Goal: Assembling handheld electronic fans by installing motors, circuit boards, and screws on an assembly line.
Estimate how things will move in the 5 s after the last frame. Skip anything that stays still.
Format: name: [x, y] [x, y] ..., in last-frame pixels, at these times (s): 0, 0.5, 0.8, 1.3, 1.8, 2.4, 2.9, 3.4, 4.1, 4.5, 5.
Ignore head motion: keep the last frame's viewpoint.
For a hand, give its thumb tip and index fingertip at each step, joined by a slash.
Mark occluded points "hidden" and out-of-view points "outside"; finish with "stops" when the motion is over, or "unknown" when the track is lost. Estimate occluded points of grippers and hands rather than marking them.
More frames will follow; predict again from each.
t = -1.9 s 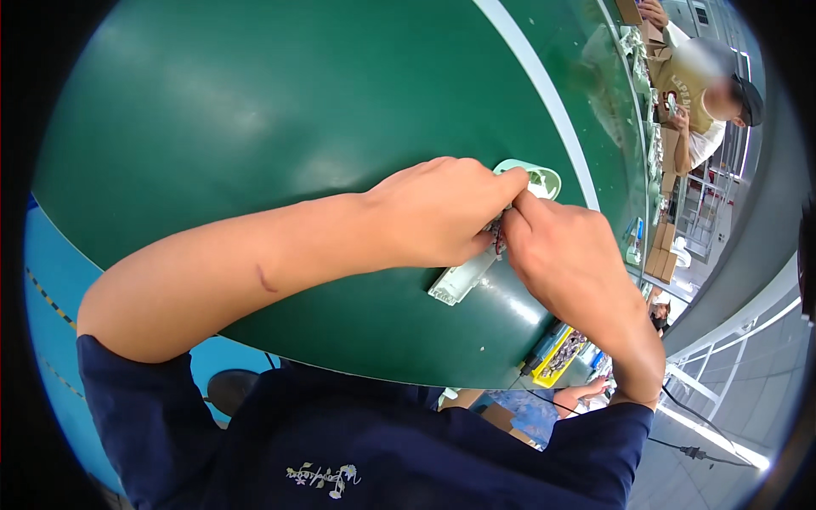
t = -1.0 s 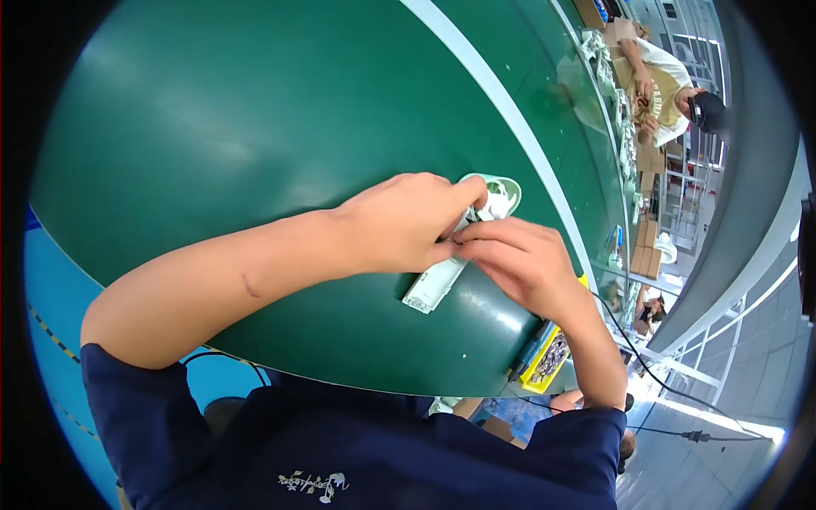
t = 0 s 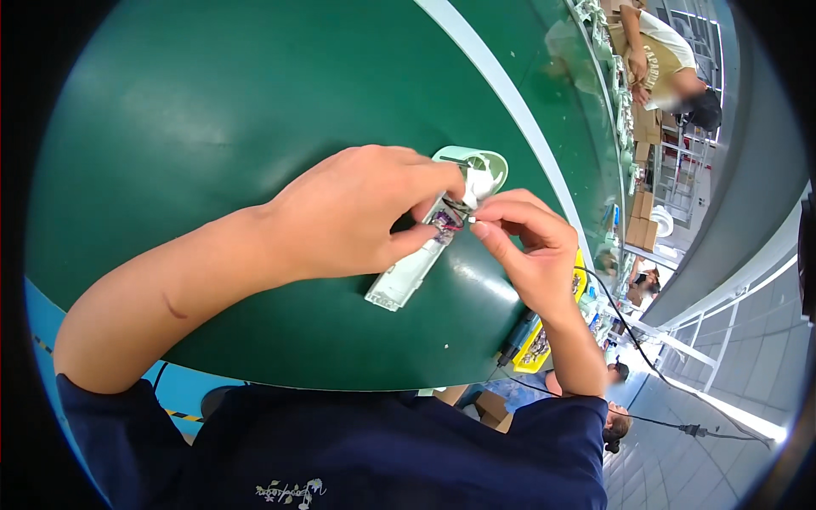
mint green handheld fan: [433, 232] [443, 233] [440, 229] [444, 231] [449, 235] [442, 219] [474, 85] [535, 6] [551, 28] [551, 28] hidden
mint green handheld fan: hidden hidden hidden hidden hidden hidden hidden hidden [283, 159] [392, 249] [431, 267]
small purple circuit board: hidden hidden hidden hidden hidden hidden hidden hidden hidden [569, 307] [467, 293]
left hand: [419, 229]/[448, 197] [428, 237]/[450, 215] [423, 228]/[436, 208] [430, 221]/[451, 198] [430, 226]/[445, 209] [432, 234]/[450, 201] outside unknown
right hand: [477, 230]/[475, 213] [476, 232]/[479, 218] [476, 243]/[474, 231] [475, 234]/[478, 225] [475, 241]/[477, 231] [481, 240]/[512, 203] [468, 97]/[500, 76] [496, 39]/[517, 31] [549, 287]/[554, 284] [576, 309]/[573, 300] [454, 307]/[480, 265]

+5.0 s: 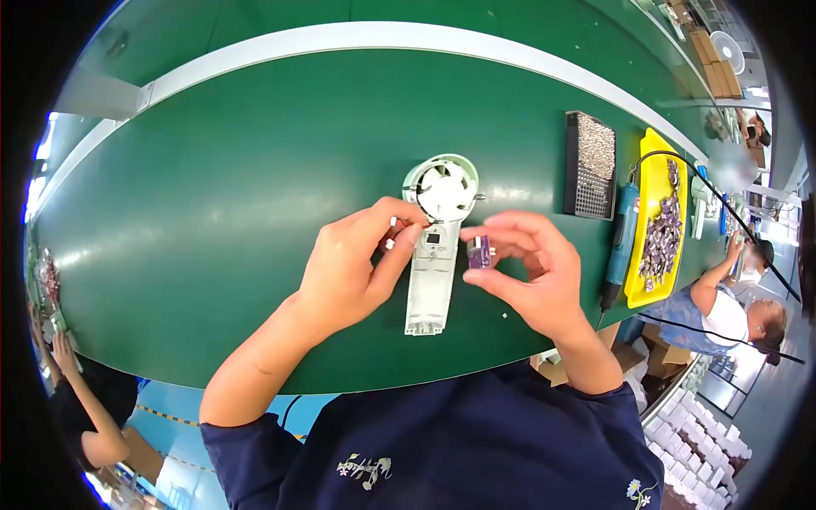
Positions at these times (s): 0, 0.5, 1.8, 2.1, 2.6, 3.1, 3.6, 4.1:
mint green handheld fan: [436, 240] [435, 242] [417, 243] [402, 241] [390, 241] [399, 239] [425, 237] [436, 237]
small purple circuit board: [479, 252] [441, 248] [426, 249] [417, 248] [404, 250] [415, 248] [430, 245] [438, 244]
teal electric screwdriver: [621, 242] [621, 242] [620, 240] [661, 251] [703, 210] [712, 212] [642, 320] [581, 324]
left hand: [414, 230]/[416, 220] [414, 229]/[415, 221] [413, 262]/[419, 253] [399, 262]/[404, 250] [387, 260]/[391, 248] [396, 256]/[401, 246] [411, 257]/[418, 244] [414, 258]/[421, 244]
right hand: [472, 274]/[479, 214] [446, 262]/[441, 231] [628, 244]/[652, 235] [672, 254]/[652, 231] [714, 253]/[695, 166] [698, 261]/[691, 159] [664, 429]/[722, 290] [614, 449]/[669, 260]

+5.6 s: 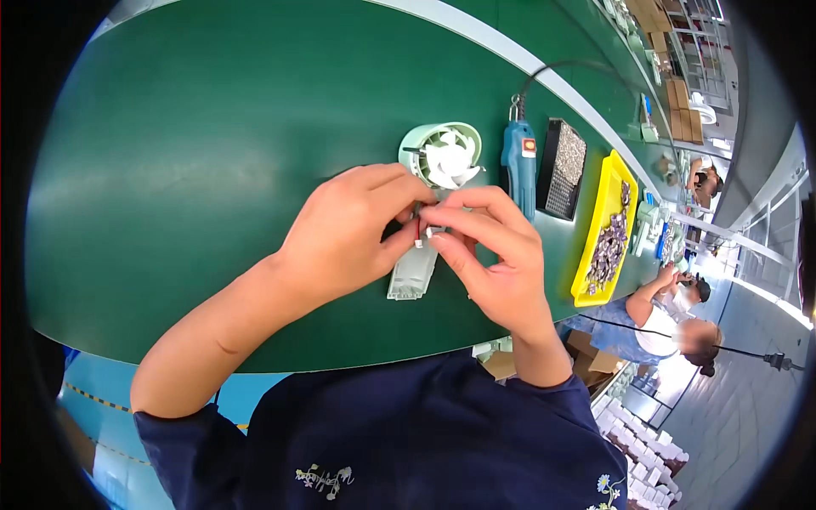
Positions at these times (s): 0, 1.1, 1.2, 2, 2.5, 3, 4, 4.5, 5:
mint green handheld fan: [428, 210] [452, 216] [455, 209] [475, 210] [480, 208] [466, 209] [462, 219] [467, 214] [484, 212]
small purple circuit board: hidden [423, 210] [414, 212] [396, 224] [401, 222] [406, 221] [398, 226] [401, 223] [394, 232]
left hand: [415, 228]/[422, 209] [420, 219]/[437, 197] [418, 219]/[435, 197] [422, 221]/[424, 207] unknown
right hand: [439, 241]/[431, 218] [471, 234]/[474, 222] [475, 230]/[478, 221] [472, 225]/[473, 219] [473, 227]/[474, 219] [471, 237]/[450, 219] [463, 211]/[457, 196] [464, 220]/[456, 210] [460, 217]/[454, 210]

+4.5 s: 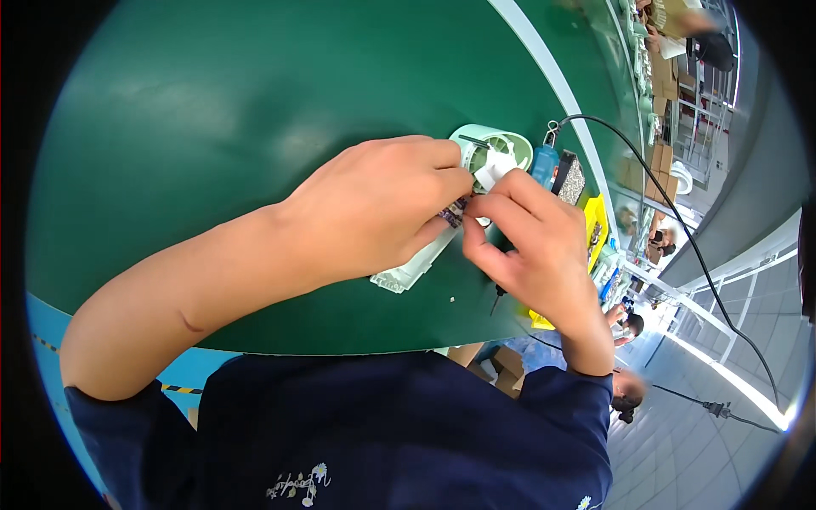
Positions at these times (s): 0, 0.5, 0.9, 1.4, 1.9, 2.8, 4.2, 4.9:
mint green handheld fan: [451, 212] [470, 214] [476, 215] [473, 192] [472, 123] outside stops
small purple circuit board: [455, 212] [443, 219] [449, 209] [456, 198] [505, 116] outside hidden hidden
left hand: [434, 220]/[455, 196] [441, 216]/[448, 196] [445, 205]/[453, 186] [463, 190]/[488, 136] outside unknown
right hand: [478, 221]/[479, 211] [478, 218]/[480, 210] [484, 222]/[484, 210] [501, 198]/[506, 179] [498, 122]/[529, 101] [556, 167]/[573, 143] [457, 261]/[469, 229] [468, 330]/[461, 322]

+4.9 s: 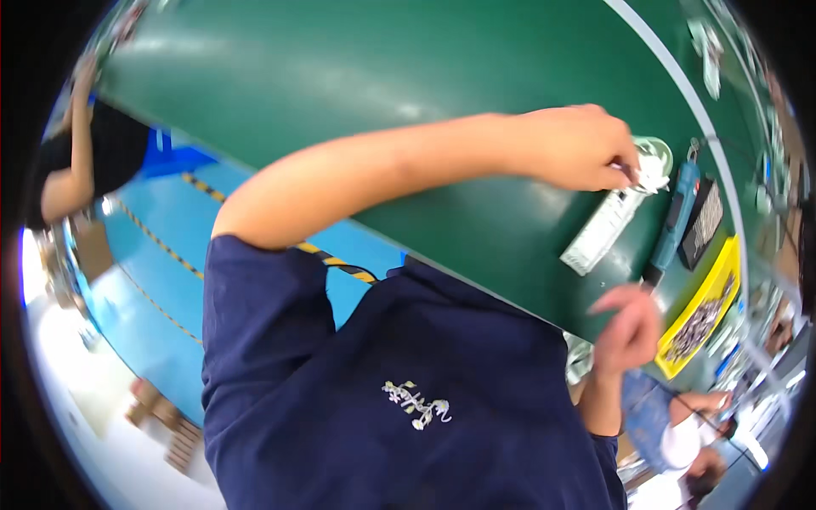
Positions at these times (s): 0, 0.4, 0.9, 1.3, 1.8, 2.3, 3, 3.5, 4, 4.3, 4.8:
mint green handheld fan: [620, 204] [614, 191] [614, 191] [614, 191] [614, 191] [614, 191] [614, 191] [614, 191] [615, 182] [609, 184] [605, 186]
small purple circuit board: [303, 98] [303, 98] [303, 98] [303, 98] [313, 105] [340, 138] [548, 248] [611, 244] [587, 208] stops
left hand: [627, 187]/[633, 176] [171, 195]/[166, 185] [397, 194]/[390, 193] [330, 126]/[314, 120] [313, 112]/[309, 106] [328, 148]/[328, 146] [572, 273]/[588, 266] [598, 224]/[637, 193] [604, 163]/[624, 157] [604, 163]/[623, 159] [593, 184]/[622, 175]
right hand: [612, 311]/[608, 303] [361, 104]/[339, 24] [209, 129]/[171, 92] [205, 114]/[181, 57] [211, 119]/[175, 83] [189, 126]/[168, 102] [603, 304]/[621, 275] [633, 273]/[640, 238] [604, 223]/[623, 187] [608, 218]/[631, 185] [611, 221]/[630, 186]

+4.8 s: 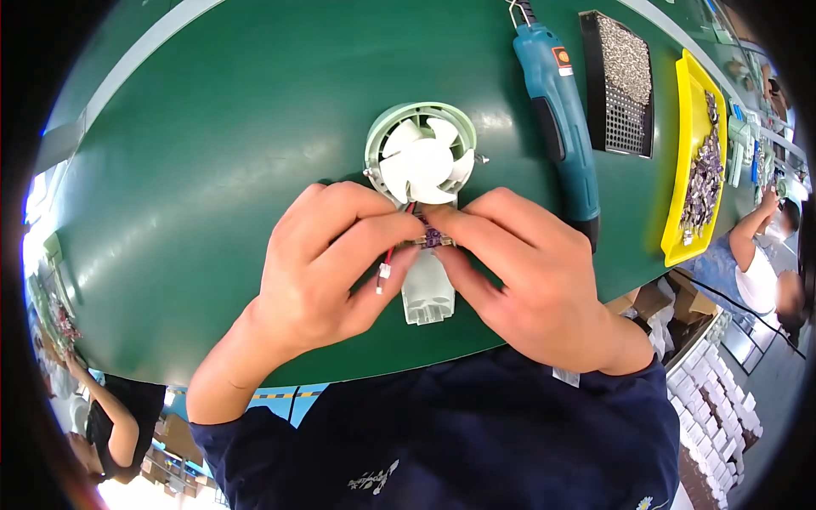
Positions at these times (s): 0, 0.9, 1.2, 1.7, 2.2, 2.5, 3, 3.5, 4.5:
mint green handheld fan: [425, 213] [411, 206] [468, 185] [414, 202] [422, 202] [424, 199] [432, 204] [452, 195] [469, 189]
small purple circuit board: [433, 236] [470, 225] [576, 204] [488, 224] [457, 236] [455, 226] [443, 253] [422, 252] [450, 217]
teal electric screwdriver: [561, 130] [625, 129] [778, 206] [761, 266] [722, 357] [716, 344] [708, 391] [622, 447] [678, 360]
black tray of screws: [620, 85] [620, 85] [620, 85] [620, 85] [562, 188] [565, 167] stops
left hand: [397, 242]/[407, 222] [400, 226]/[404, 217] [446, 210]/[453, 197] [397, 228]/[399, 215] [405, 227]/[410, 219] [407, 228]/[411, 218] [410, 232]/[417, 219] [430, 218]/[440, 206] [452, 217]/[462, 201]
right hand: [455, 249]/[437, 209] [623, 177]/[617, 129] [785, 275]/[788, 166] [730, 344]/[776, 211] [703, 442]/[766, 333] [697, 450]/[768, 321] [670, 481]/[763, 363] outside/[703, 474] [690, 479]/[783, 346]

